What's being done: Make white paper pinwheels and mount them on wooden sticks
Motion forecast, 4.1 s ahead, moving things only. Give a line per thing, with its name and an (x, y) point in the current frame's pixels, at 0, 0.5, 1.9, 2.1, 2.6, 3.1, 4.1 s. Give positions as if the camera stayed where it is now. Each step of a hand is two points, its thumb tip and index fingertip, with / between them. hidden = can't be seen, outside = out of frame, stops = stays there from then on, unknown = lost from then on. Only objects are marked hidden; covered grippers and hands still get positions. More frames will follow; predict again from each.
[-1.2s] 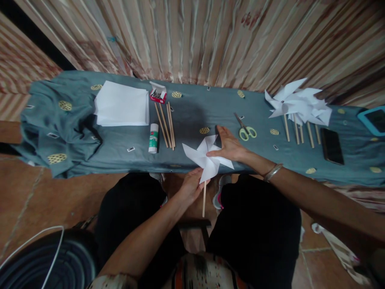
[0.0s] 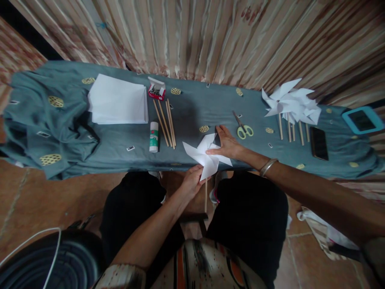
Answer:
white paper pinwheel with center tack: (208, 154) (207, 154) (224, 99) (225, 94) (226, 93) (229, 99) (233, 106)
wooden stick: (206, 186) (207, 185) (218, 136) (219, 132) (218, 130) (217, 133) (220, 128)
left hand: (211, 167)/(208, 167) (210, 168)/(209, 166) (226, 125)/(221, 125) (227, 131)/(221, 133) (222, 132)/(218, 132) (221, 135)/(217, 134) (218, 137)/(216, 136)
right hand: (205, 153)/(215, 127) (205, 153)/(215, 127) (208, 144)/(206, 154) (210, 141)/(208, 150) (209, 140)/(207, 147) (249, 123)/(258, 110) (262, 124)/(259, 119)

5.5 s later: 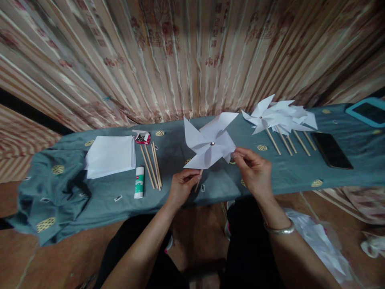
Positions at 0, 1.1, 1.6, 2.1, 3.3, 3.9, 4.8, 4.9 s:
white paper pinwheel with center tack: (212, 144) (214, 146) (212, 143) (203, 147) (202, 142) (204, 143) (210, 143) (210, 143)
wooden stick: (200, 173) (204, 168) (203, 168) (200, 176) (201, 166) (203, 175) (197, 162) (197, 161)
right hand: (233, 155)/(231, 150) (242, 151)/(249, 135) (218, 165)/(222, 148) (201, 180)/(202, 170) (213, 166)/(216, 165) (230, 159)/(234, 148) (210, 174)/(211, 176) (211, 173)/(211, 176)

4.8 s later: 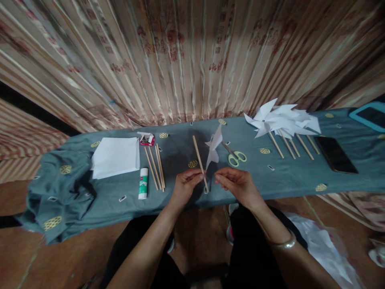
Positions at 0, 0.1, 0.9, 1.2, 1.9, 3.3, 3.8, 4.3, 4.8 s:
white paper pinwheel with center tack: (214, 146) (214, 146) (214, 146) (231, 160) (191, 168) (188, 173) (193, 172) (194, 171) (198, 174)
wooden stick: (200, 164) (200, 163) (203, 167) (205, 165) (175, 163) (177, 158) (180, 155) (181, 153) (187, 155)
left hand: (206, 175)/(206, 172) (206, 174)/(206, 171) (209, 175)/(206, 172) (213, 175)/(208, 173) (186, 174)/(184, 170) (192, 178)/(185, 172) (192, 176)/(183, 167) (193, 174)/(185, 167) (197, 176)/(188, 168)
right hand: (214, 176)/(214, 178) (214, 176)/(214, 178) (247, 164)/(247, 158) (243, 162)/(244, 156) (185, 196)/(188, 164) (195, 174)/(194, 173) (199, 175)/(198, 175) (203, 175)/(205, 157) (200, 177)/(202, 162)

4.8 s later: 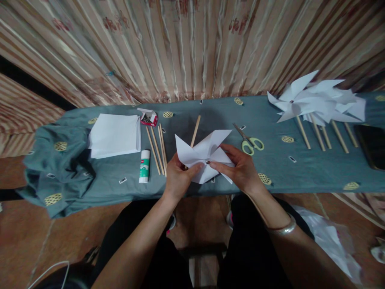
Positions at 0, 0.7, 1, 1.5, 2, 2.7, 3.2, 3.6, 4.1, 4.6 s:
wooden stick: (194, 136) (200, 140) (204, 145) (207, 143) (204, 140) (207, 140) (209, 141) stops
left hand: (205, 163)/(194, 153) (208, 168)/(201, 161) (209, 169)/(201, 161) (209, 170)/(204, 162) (206, 165)/(200, 159) (208, 165)/(203, 161) (210, 167)/(205, 160) (210, 168)/(204, 159) (209, 167)/(204, 163) (210, 169)/(202, 164)
right hand: (209, 164)/(212, 146) (208, 167)/(211, 162) (208, 169)/(211, 164) (209, 169)/(212, 166) (221, 166)/(228, 145) (216, 168)/(212, 166) (217, 167)/(215, 167) stops

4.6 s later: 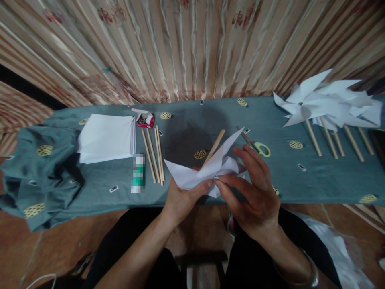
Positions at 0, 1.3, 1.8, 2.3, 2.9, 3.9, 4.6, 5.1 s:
white paper pinwheel with center tack: (214, 173) (215, 176) (214, 175) (215, 179) (238, 169) hidden (290, 221) (285, 216)
wooden stick: (212, 151) (214, 153) (212, 154) (217, 159) (200, 167) (226, 193) (227, 197) (229, 197)
left hand: (212, 181)/(203, 174) (216, 183)/(208, 173) (213, 181)/(207, 174) (216, 185)/(211, 177) (187, 168)/(209, 170) (230, 199)/(229, 191) (235, 203)/(228, 197) (233, 202)/(227, 201)
right hand: (221, 181)/(219, 182) (219, 180)/(229, 153) (217, 177)/(227, 152) (217, 181)/(224, 151) (241, 172)/(246, 153) unknown

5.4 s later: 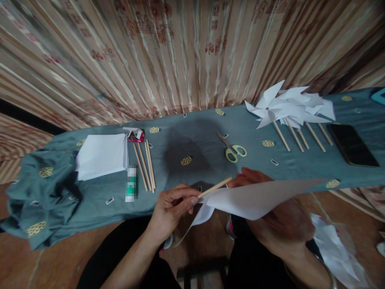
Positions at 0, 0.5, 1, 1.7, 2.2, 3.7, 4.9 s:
white paper pinwheel with center tack: (238, 200) (220, 212) (207, 224) (204, 224) (212, 198) (218, 209) (224, 220)
wooden stick: (203, 194) (181, 185) (177, 185) (177, 187) (198, 184) (186, 198) (201, 199)
left hand: (202, 196)/(204, 197) (188, 179)/(190, 176) (184, 168)/(188, 164) (189, 171)/(188, 166) (202, 187)/(200, 183) (198, 181)/(198, 177) (204, 199)/(207, 195)
right hand: (237, 199)/(234, 180) (228, 205)/(222, 188) (220, 213)/(208, 199) (216, 212)/(206, 206) (216, 200)/(215, 193) (215, 204)/(211, 208) (221, 217)/(215, 207)

